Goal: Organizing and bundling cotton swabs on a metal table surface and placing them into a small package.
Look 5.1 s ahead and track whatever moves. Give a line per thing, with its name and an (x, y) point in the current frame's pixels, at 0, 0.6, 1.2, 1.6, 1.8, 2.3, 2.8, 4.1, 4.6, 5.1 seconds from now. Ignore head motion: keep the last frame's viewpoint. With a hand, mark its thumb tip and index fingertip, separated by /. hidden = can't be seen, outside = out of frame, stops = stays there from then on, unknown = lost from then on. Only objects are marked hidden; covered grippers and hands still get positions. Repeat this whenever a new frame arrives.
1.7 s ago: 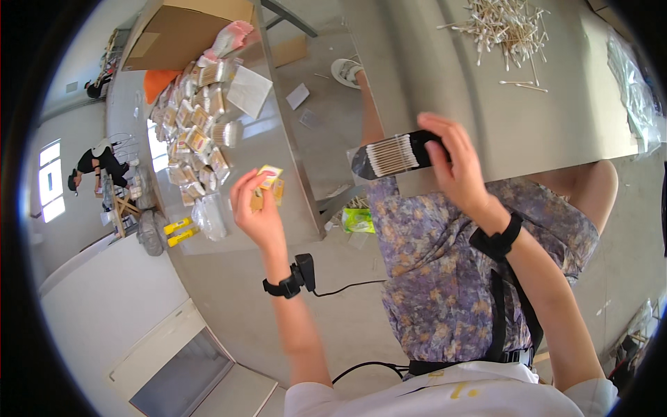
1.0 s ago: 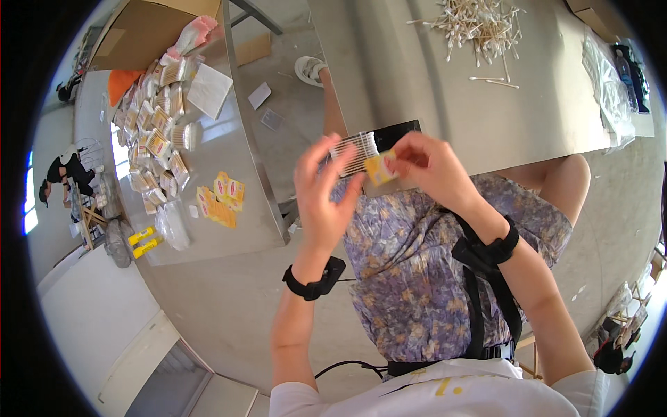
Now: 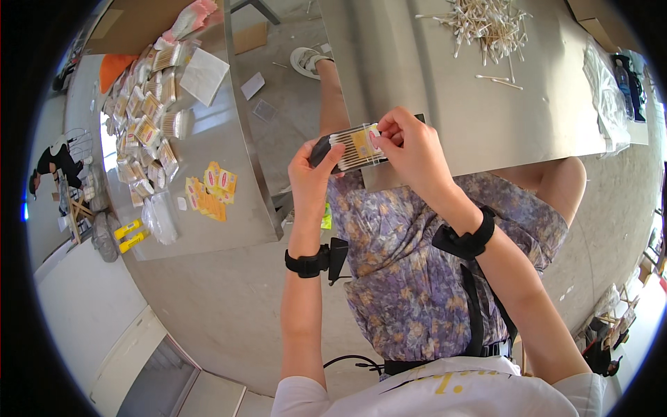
yellow label card: (367, 142) (357, 144) (358, 143) (357, 144) (354, 145) (359, 144) (374, 143) stops
clear packet of cotton swabs: (352, 148) (350, 148) (351, 148) (350, 148) (347, 148) (357, 147) (398, 139) stops
flat black scoop plate: (372, 143) (373, 142) (373, 141) (372, 141) (370, 142) (373, 144) (443, 132) stops
small bunch of cotton swabs: hidden hidden hidden hidden hidden hidden hidden (423, 60) (447, 81) (440, 92)
left hand: (340, 144)/(334, 142) (326, 139)/(335, 140) (327, 139)/(334, 141) (328, 140)/(335, 143) (327, 138)/(334, 141) (332, 141)/(333, 142) (380, 88)/(346, 35) (430, 81)/(404, 39) (443, 91)/(438, 76) (443, 76)/(439, 68)
right hand: (375, 137)/(384, 130) (380, 141)/(377, 132) (386, 139)/(376, 124) (388, 142)/(377, 126) (385, 143)/(375, 126) (393, 119)/(385, 98) (496, 102)/(492, 78) (471, 123)/(469, 118) (475, 123)/(473, 114) (475, 119)/(472, 112)

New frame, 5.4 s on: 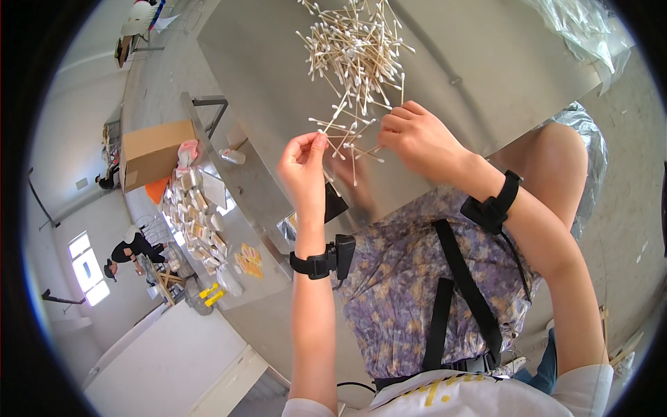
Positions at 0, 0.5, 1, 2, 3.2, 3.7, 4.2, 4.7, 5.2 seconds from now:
small bunch of cotton swabs: (346, 141) (341, 148) (348, 151) (375, 155) (398, 169) (403, 171) (394, 166) (370, 167) (365, 174)
left hand: (323, 135)/(320, 134) (307, 162)/(301, 170) (360, 158)/(334, 159) (366, 155)/(366, 147) (383, 182)/(381, 175) (388, 183)/(388, 176) (384, 177)/(381, 169) (360, 116)/(340, 105) (342, 157)/(338, 149)
right hand: (395, 145)/(393, 144) (395, 143)/(388, 141) (392, 152)/(388, 152) (390, 151)/(382, 138) (403, 128)/(390, 123) (386, 115)/(384, 109) (395, 141)/(393, 132) (400, 172)/(388, 159) (389, 164)/(382, 163)

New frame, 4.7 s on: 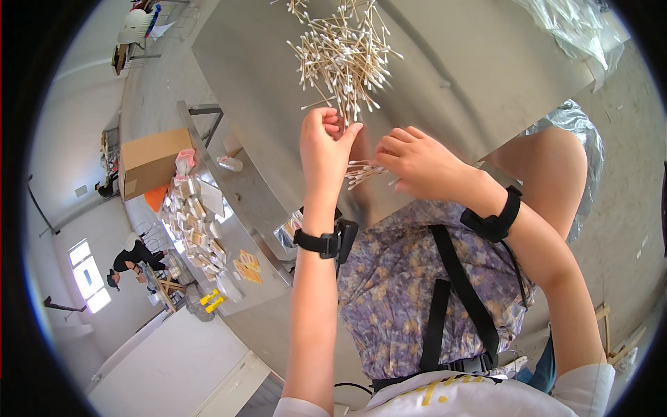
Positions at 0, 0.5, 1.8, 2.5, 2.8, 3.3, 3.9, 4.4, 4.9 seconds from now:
small bunch of cotton swabs: (365, 172) (361, 178) (373, 166) (366, 151) (363, 144) (365, 149) (364, 153) (376, 160) (364, 143)
left hand: (354, 122)/(334, 111) (337, 163)/(333, 154) (395, 181)/(357, 152) unknown
right hand: (395, 176)/(382, 163) (384, 168)/(376, 167) (380, 137)/(382, 114) (398, 126)/(401, 105) (395, 119)/(398, 99) (401, 161)/(399, 145) (388, 171)/(381, 163) (405, 130)/(400, 113) (409, 121)/(403, 107)

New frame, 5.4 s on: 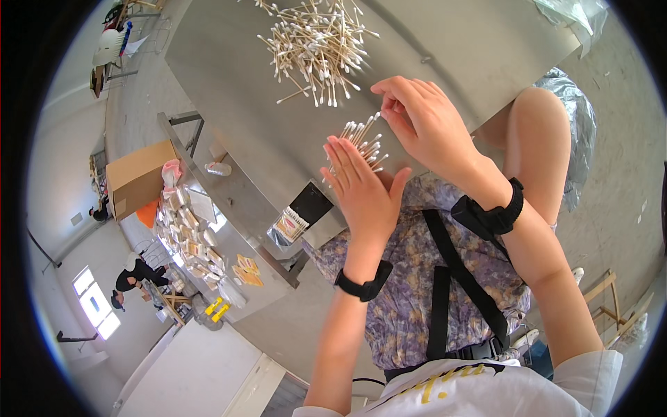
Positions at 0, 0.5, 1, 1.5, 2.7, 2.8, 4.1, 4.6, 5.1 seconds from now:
small bunch of cotton swabs: (357, 147) (355, 135) (347, 136) (345, 143) (345, 143) (345, 143) (342, 144) (348, 144) (348, 145)
left hand: (409, 169)/(341, 141) (390, 158)/(327, 124) (398, 154)/(326, 128) (334, 166)/(313, 152) (340, 165)/(334, 165) (339, 164)/(333, 164) (364, 181)/(358, 185) (326, 137)/(319, 138) (325, 137)/(319, 139)
right hand: (389, 106)/(382, 94) (384, 108)/(379, 96) (384, 110)/(377, 99) (385, 110)/(373, 100) (380, 118)/(373, 112) (380, 118)/(373, 112) (372, 147)/(369, 139) (377, 122)/(376, 114) (374, 128)/(371, 119)

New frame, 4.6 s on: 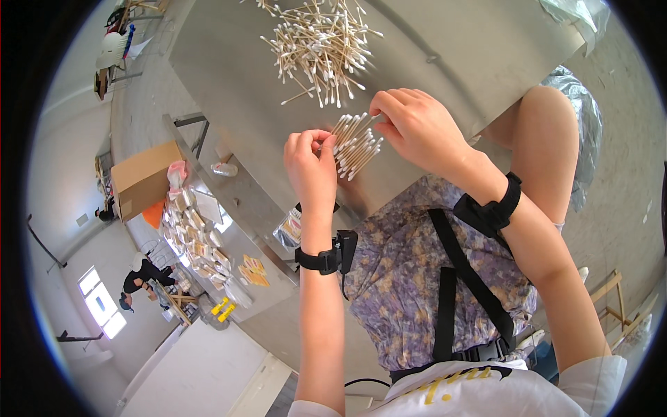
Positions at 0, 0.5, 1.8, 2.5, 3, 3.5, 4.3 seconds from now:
single cotton swab: hidden hidden hidden hidden (369, 168) (599, 171) hidden
left hand: (331, 137)/(325, 138) (330, 137)/(325, 139) (329, 148)/(325, 146) (321, 149)/(315, 145) (361, 188)/(360, 184) (367, 339)/(373, 348) (353, 333)/(363, 347)
right hand: (383, 122)/(381, 114) (379, 128)/(376, 119) (378, 131)/(373, 121) (379, 132)/(374, 122) (363, 181)/(362, 179) (605, 183)/(611, 171) (519, 217)/(537, 188)

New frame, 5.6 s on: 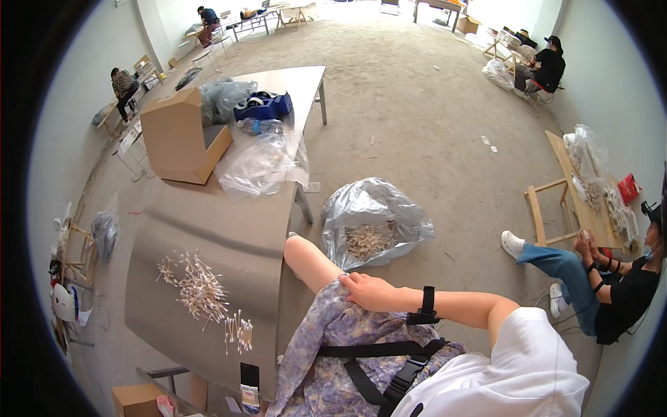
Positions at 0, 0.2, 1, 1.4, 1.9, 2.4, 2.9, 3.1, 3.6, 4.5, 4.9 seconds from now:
left hand: (359, 400)/(364, 412) (364, 402)/(367, 413) (373, 404)/(369, 413) outside (309, 405)/(307, 402) (238, 352)/(232, 353) (235, 342)/(233, 344) (245, 340)/(238, 338) (260, 322)/(225, 328) (275, 330)/(236, 332) unknown
right hand: (346, 300)/(342, 279) (347, 300)/(341, 279) (347, 300)/(342, 278) (347, 293)/(341, 278) (244, 314)/(235, 309) (245, 324)/(232, 325) (246, 318)/(229, 314) (250, 299)/(235, 292) (258, 309)/(246, 301) (258, 311)/(247, 308) (259, 312)/(249, 308)

